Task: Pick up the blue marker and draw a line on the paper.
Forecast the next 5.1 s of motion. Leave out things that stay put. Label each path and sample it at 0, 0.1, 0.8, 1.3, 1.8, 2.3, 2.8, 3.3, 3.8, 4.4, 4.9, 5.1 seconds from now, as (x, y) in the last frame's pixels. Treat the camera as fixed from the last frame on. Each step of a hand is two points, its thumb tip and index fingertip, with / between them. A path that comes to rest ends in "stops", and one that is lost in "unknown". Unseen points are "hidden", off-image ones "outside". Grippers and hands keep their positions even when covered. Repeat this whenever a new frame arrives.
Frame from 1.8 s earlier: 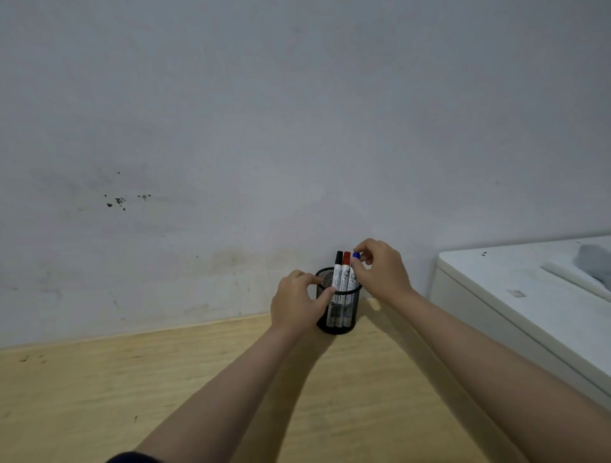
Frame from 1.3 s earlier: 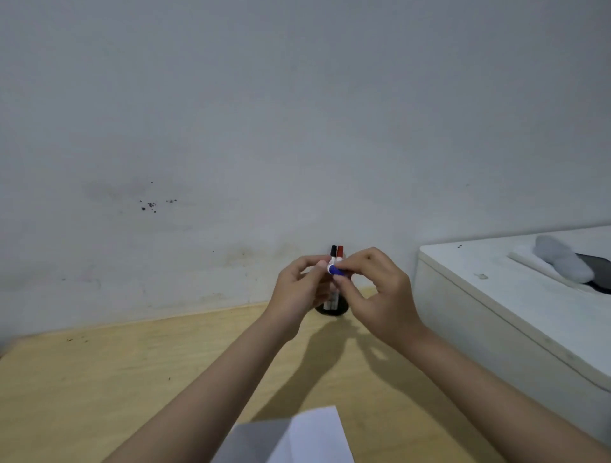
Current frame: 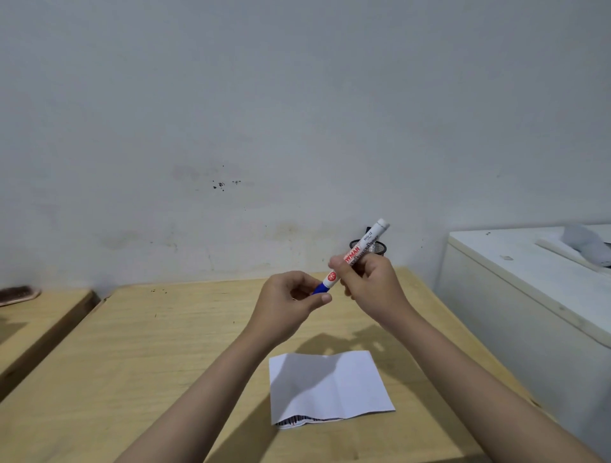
blue marker: (350, 259) (349, 258) (346, 290) (338, 306) (304, 338) (307, 341) (306, 340) (330, 324) (354, 315) (360, 309) (345, 290) (325, 279)
blue marker cap: (320, 289) (320, 289) (276, 334) (280, 333) (280, 333) (280, 333) (280, 333) (280, 333) (297, 320) (315, 309) (305, 288) (297, 276)
left hand: (330, 296)/(327, 293) (327, 295)/(327, 294) (274, 339)/(282, 322) (276, 337)/(271, 325) (280, 388)/(269, 382) (275, 393)/(270, 388) (275, 392)/(269, 388) (276, 364)/(269, 360) (293, 317)/(295, 315) (310, 308)/(313, 307) (298, 286)/(301, 285) (293, 273)/(296, 273)
right hand: (333, 254)/(332, 269) (330, 255)/(329, 273) (328, 291)/(327, 303) (308, 300)/(314, 306) (272, 334)/(287, 342) (280, 339)/(293, 346) (278, 345)/(291, 348) (302, 309)/(313, 320) (334, 297)/(338, 314) (331, 293)/(343, 313) (330, 279)/(325, 291) (319, 295)/(335, 289)

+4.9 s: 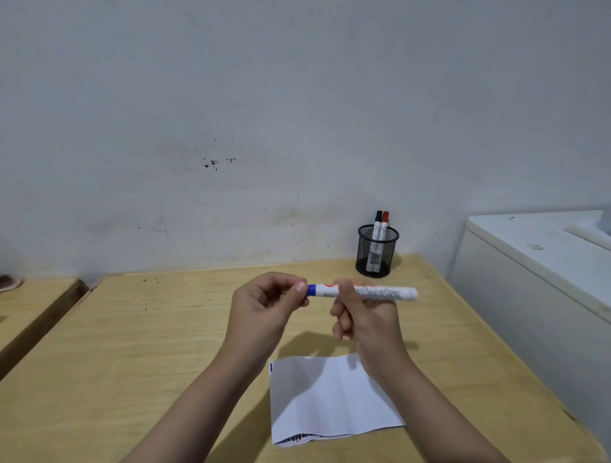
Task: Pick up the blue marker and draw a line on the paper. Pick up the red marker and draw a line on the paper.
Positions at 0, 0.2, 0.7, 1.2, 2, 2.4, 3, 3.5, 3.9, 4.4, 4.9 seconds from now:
blue marker: (358, 292) (334, 278) (411, 221) (392, 235) (383, 240) stops
red marker: (381, 242) (381, 242) (381, 242) (381, 242) (378, 237) (359, 249) (364, 317) (390, 325) (382, 335) (371, 324) (318, 339)
blue marker cap: (310, 289) (301, 274) (421, 191) (399, 209) (389, 214) (384, 216) stops
red marker cap: (385, 217) (385, 217) (385, 217) (385, 217) (382, 217) (365, 274) (331, 367) (321, 394) (266, 329) (269, 336) (269, 336)
left hand: (303, 286)/(306, 286) (296, 270)/(299, 271) (364, 226)/(356, 220) (376, 232)/(368, 233) (366, 230)/(363, 233) (363, 254)/(359, 251) (339, 374)/(337, 366) (324, 396)/(326, 404) (265, 335)/(272, 321) (264, 349)/(263, 337) (280, 391)/(268, 376)
right hand: (341, 280)/(334, 292) (327, 297)/(345, 290) (408, 213)/(435, 165) (394, 220)/(394, 204) (383, 224)/(379, 213) (379, 279)/(374, 276) (353, 316)/(349, 319) (361, 332)/(352, 347) (355, 345)/(349, 353) (326, 339)/(335, 344) (283, 332)/(296, 351)

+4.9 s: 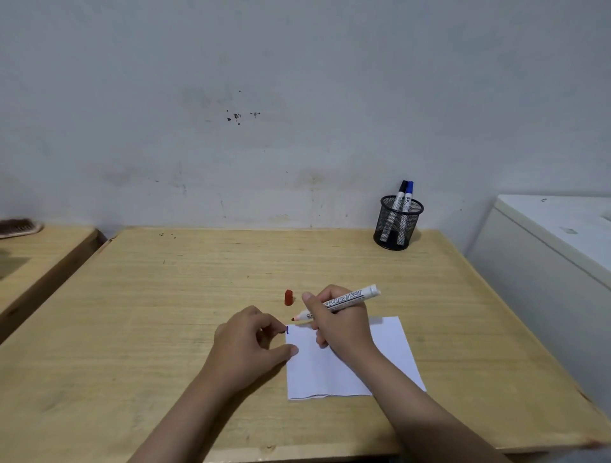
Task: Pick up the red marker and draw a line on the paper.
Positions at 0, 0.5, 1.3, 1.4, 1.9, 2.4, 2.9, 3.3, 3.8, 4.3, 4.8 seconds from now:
red marker: (337, 303) (332, 311) (336, 309) (340, 307) (367, 295) (395, 293) (395, 286) (389, 261) (410, 211) (430, 172) (411, 209)
red marker cap: (288, 297) (288, 297) (288, 297) (288, 297) (306, 288) (329, 278) (334, 275) (333, 253) (382, 201) (436, 147) (416, 188)
left hand: (299, 348)/(286, 333) (297, 348)/(288, 336) (296, 349)/(286, 339) (296, 348)/(282, 338) (289, 294)/(296, 293) (324, 279)/(326, 273) (329, 279)/(333, 269) (329, 255)/(331, 246) (376, 200)/(374, 189) (403, 201)/(390, 194) (406, 207)/(391, 199)
right hand: (304, 293)/(316, 312) (296, 308)/(308, 323) (300, 304)/(313, 320) (307, 295)/(317, 313) (343, 282)/(335, 283) (367, 282)/(355, 283) (352, 281)/(349, 270) (360, 262)/(347, 256) (403, 227)/(407, 194) (426, 172)/(435, 141) (406, 198)/(409, 177)

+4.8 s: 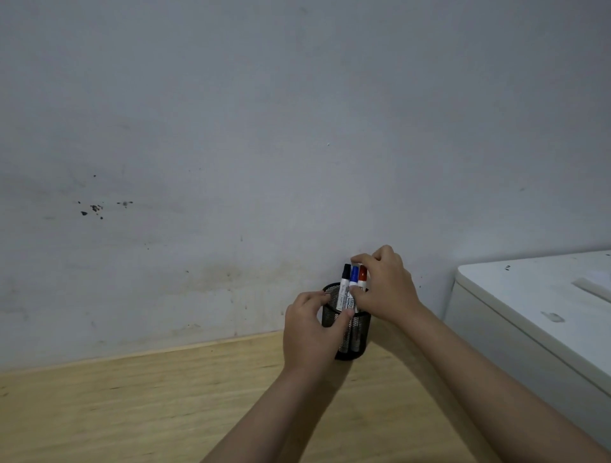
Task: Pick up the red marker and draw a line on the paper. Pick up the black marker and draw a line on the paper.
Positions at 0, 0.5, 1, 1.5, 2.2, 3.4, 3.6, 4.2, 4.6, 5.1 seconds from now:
black marker: (342, 298) (343, 299) (305, 343) (327, 461) (405, 456) outside outside outside outside outside
black marker cap: (347, 271) (349, 273) (293, 406) outside outside outside stops
left hand: (352, 307)/(332, 293) (344, 305)/(331, 292) (303, 361)/(305, 349) outside outside outside outside outside outside outside
right hand: (353, 288)/(353, 259) (344, 275)/(347, 271) (308, 431)/(315, 408) outside outside outside outside outside outside outside

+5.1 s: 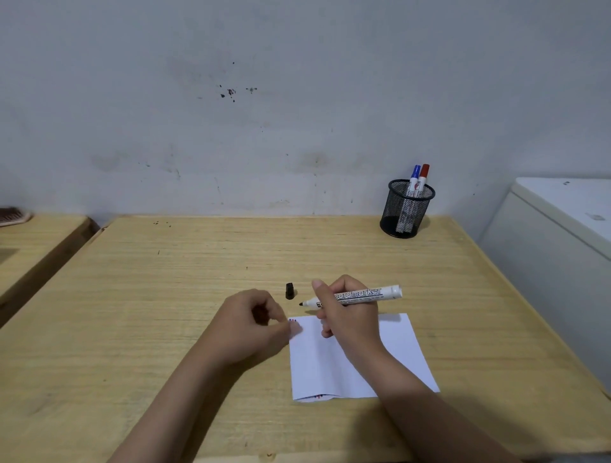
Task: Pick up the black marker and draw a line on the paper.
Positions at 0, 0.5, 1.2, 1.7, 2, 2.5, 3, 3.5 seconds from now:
black marker: (352, 297) (370, 286) (403, 292) (403, 291) (392, 258) (406, 233) (458, 145) (425, 195)
black marker cap: (289, 290) (292, 279) (330, 282) (331, 285) (336, 261) (375, 227) (482, 113) (433, 171)
left hand: (297, 326)/(280, 321) (294, 279)/(297, 272) (332, 287)/(326, 281) (335, 300)/(327, 281) (337, 267)/(334, 257) (382, 228)/(384, 217) (416, 191)/(399, 169) (414, 191)/(401, 183)
right hand: (314, 281)/(329, 301) (338, 271)/(336, 268) (346, 289)/(348, 283) (341, 294)/(346, 282) (356, 272)/(357, 261) (395, 234)/(392, 214) (468, 134)/(488, 103) (429, 184)/(434, 161)

